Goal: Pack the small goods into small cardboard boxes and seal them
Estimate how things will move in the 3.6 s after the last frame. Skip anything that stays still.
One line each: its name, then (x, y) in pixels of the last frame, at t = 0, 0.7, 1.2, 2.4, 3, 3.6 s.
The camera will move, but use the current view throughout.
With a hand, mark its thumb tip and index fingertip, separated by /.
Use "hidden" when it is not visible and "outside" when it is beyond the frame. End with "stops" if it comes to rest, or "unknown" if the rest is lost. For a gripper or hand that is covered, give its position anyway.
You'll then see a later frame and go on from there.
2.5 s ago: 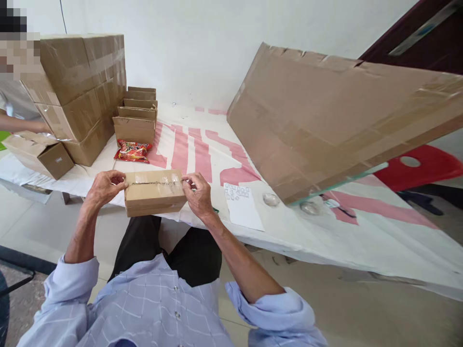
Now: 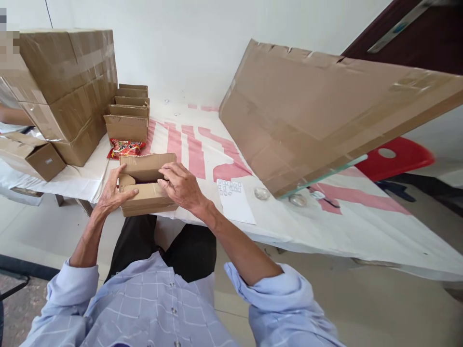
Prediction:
small cardboard box: (148, 188) (151, 190) (154, 194) (158, 193) (152, 189) (150, 192)
purple tissue pack: hidden hidden (150, 192) (150, 197) (152, 184) (161, 157)
left hand: (137, 190)/(127, 164) (139, 192)/(129, 168) (135, 193)/(135, 171) (134, 193)/(136, 170) (127, 186)/(129, 164) (125, 182)/(125, 131)
right hand: (160, 179)/(154, 175) (145, 173)/(147, 178) (164, 204)/(158, 198) (154, 206)/(155, 196) (157, 174)/(150, 175) (178, 130)/(180, 129)

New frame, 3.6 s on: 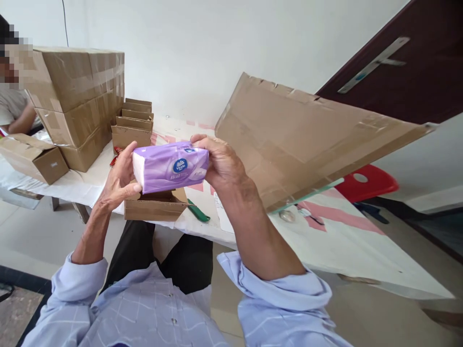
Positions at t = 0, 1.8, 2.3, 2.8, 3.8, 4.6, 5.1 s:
small cardboard box: (156, 203) (156, 203) (156, 203) (156, 203) (160, 194) stops
purple tissue pack: (170, 167) (154, 159) (162, 144) (149, 177) (154, 193) stops
green utility knife: (198, 211) (198, 211) (198, 211) (194, 208) (194, 199) (184, 189) (179, 194)
left hand: (140, 187)/(139, 141) (146, 175)/(142, 148) (157, 161)/(151, 130) (141, 182)/(148, 160) (136, 199)/(137, 186) (140, 203)/(135, 177) (143, 211)/(137, 180)
right hand: (187, 144)/(188, 144) (159, 167)/(159, 149) (177, 152)/(178, 120) (187, 196)/(189, 193) (194, 203)/(191, 200) (186, 193)/(180, 192) (179, 197)/(173, 194)

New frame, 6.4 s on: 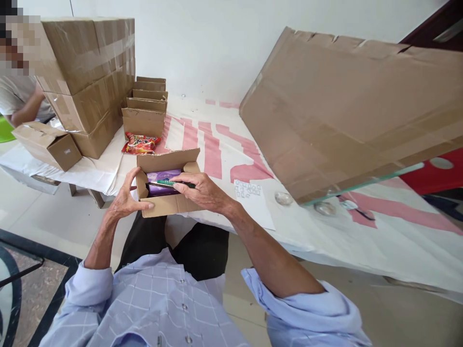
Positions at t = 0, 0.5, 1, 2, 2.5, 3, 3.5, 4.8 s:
green utility knife: (169, 183) (221, 178) (216, 197) (216, 197) (216, 197) (209, 189) (246, 167) (186, 181)
right hand: (172, 185)/(165, 185) (219, 179)/(217, 175) (214, 174)/(207, 175) (175, 199)/(175, 199) (226, 179)/(216, 176) (208, 196)/(211, 194) (246, 173)/(237, 183) (184, 183)/(179, 184)

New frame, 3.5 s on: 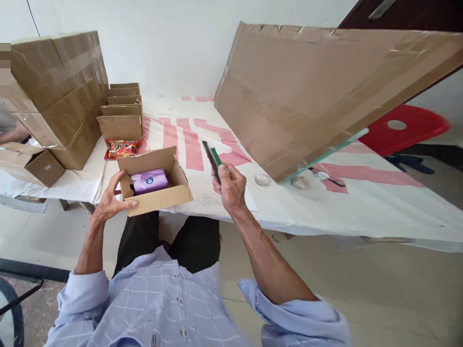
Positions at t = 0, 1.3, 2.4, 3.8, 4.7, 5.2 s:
purple tissue pack: (149, 181) (149, 181) (149, 181) (149, 181) (161, 184) (159, 185)
green utility knife: (213, 160) (163, 182) (154, 182) (196, 169) hidden hidden
left hand: (137, 202)/(126, 170) (139, 207)/(128, 174) (141, 210)/(130, 174) (142, 210)/(131, 173) (146, 210)/(136, 173) (148, 210)/(137, 174)
right hand: (215, 166)/(211, 175) (163, 183)/(159, 185) (152, 183)/(151, 183) (194, 169)/(193, 172) (162, 185)/(158, 178) (168, 183)/(164, 179)

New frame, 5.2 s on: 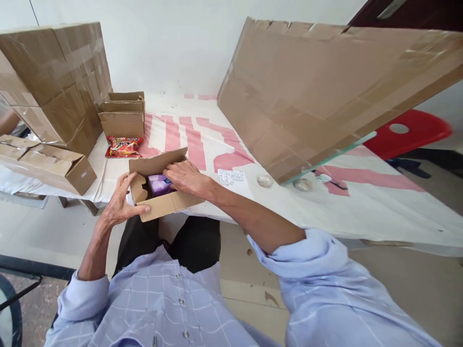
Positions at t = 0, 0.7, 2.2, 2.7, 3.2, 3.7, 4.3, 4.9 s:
small cardboard box: (161, 187) (161, 185) (147, 180) (148, 179) (149, 180) (150, 180) (157, 182) (160, 187)
purple tissue pack: (161, 184) (157, 174) (85, 185) (88, 204) (91, 218) (89, 220) (108, 136) (122, 158)
left hand: (150, 210)/(139, 173) (145, 198)/(134, 167) (87, 190)/(78, 190) (90, 206)/(82, 205) (91, 220)/(83, 219) (86, 222)/(82, 218) (105, 148)/(91, 130) (116, 161)/(119, 149)
right hand: (170, 183)/(167, 178) (163, 176)/(155, 165) (155, 184)/(158, 189) (154, 183)/(157, 188) (155, 183)/(157, 187) (155, 184)/(158, 189) (154, 189)/(160, 197) (157, 205)/(163, 200)

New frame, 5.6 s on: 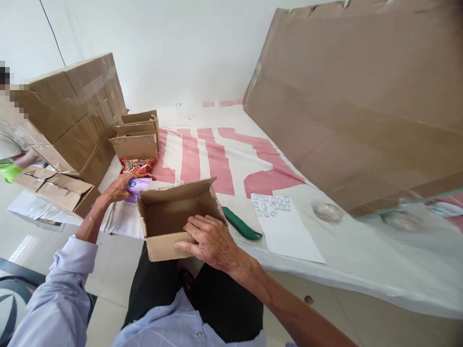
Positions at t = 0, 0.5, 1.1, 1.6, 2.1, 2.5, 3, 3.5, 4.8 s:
small cardboard box: (179, 218) (177, 222) (177, 215) (181, 213) (180, 215) (177, 205) (181, 205) (184, 201) (141, 150)
purple tissue pack: (138, 188) (134, 170) (140, 149) (139, 152) (139, 152) (139, 152) (139, 152) (139, 152) hidden
left hand: (131, 195)/(139, 182) (128, 173)/(131, 158) (142, 151)/(137, 139) (150, 199)/(150, 188) (144, 195)/(142, 190) (150, 208)/(140, 188) (142, 204)/(140, 189) (165, 224)/(172, 204) (134, 163)/(137, 158)
right hand: (173, 241)/(186, 237) (169, 243)/(183, 236) (167, 237)/(185, 232) (173, 236)/(188, 237) (180, 243)/(183, 227) (176, 231)/(180, 218) (186, 235)/(186, 218) (183, 232)/(184, 216) (202, 228)/(198, 228)

